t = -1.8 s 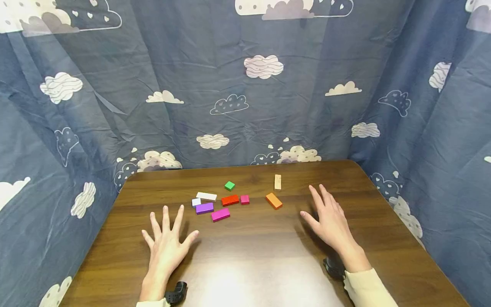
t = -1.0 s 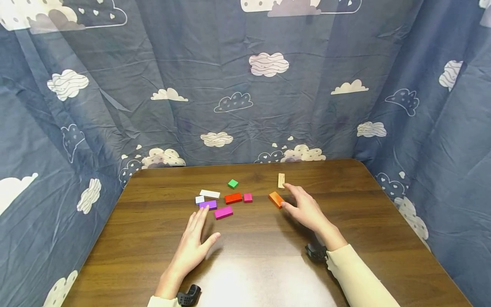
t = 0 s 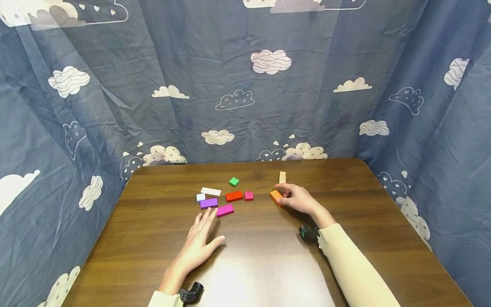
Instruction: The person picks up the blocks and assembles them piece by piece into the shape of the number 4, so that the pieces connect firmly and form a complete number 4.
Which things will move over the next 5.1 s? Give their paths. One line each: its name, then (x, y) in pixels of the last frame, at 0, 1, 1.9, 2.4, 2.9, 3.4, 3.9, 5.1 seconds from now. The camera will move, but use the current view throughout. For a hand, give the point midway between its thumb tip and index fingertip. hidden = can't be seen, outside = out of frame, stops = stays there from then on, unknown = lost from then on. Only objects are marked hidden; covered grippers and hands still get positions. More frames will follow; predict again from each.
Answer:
orange rectangular block: (277, 197) (276, 198) (277, 200) (277, 199) (277, 202) (273, 204) (261, 217) (253, 231)
left hand: (227, 221) (230, 222) (230, 223) (230, 223) (230, 222) (235, 216) (251, 222) (256, 227)
right hand: (282, 193) (281, 197) (282, 200) (282, 199) (283, 197) (278, 199) (267, 211) (260, 224)

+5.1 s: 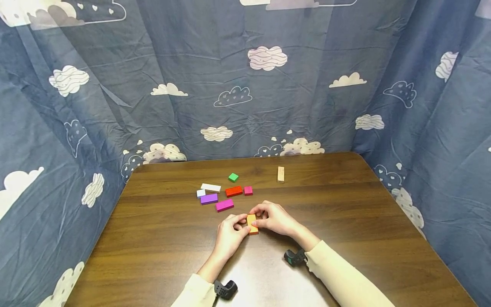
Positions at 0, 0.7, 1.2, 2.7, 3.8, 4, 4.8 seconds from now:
right hand: (259, 218) (260, 218) (260, 218) (240, 196) (237, 205) (237, 204) (237, 196)

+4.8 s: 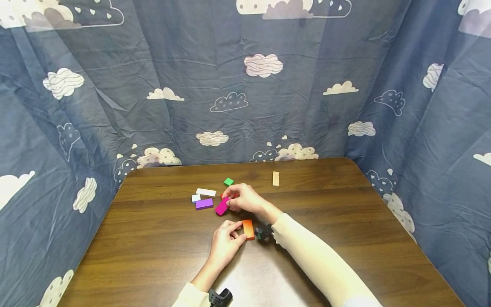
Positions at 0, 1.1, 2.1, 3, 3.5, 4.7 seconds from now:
magenta rectangular block: (222, 206) (241, 202) (244, 210) stops
right hand: (232, 200) (248, 192) (250, 202) (250, 205) (250, 206) (253, 195)

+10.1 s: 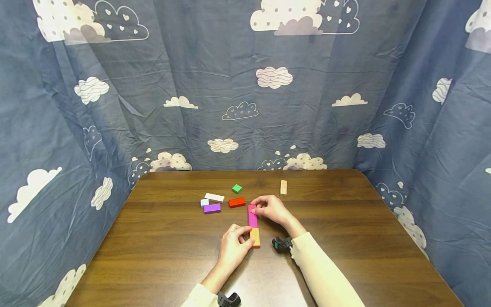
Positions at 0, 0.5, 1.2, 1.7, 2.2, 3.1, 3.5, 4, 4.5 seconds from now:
right hand: (260, 207) (259, 206) (260, 203) (273, 190) (285, 184) (290, 184) stops

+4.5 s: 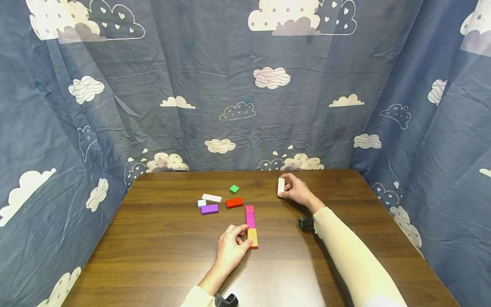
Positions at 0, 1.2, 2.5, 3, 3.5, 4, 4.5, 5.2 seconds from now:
natural wood rectangular block: (281, 187) (275, 186) (254, 193) (252, 195) (251, 196) stops
right hand: (286, 186) (281, 183) (261, 189) (260, 192) (258, 192) stops

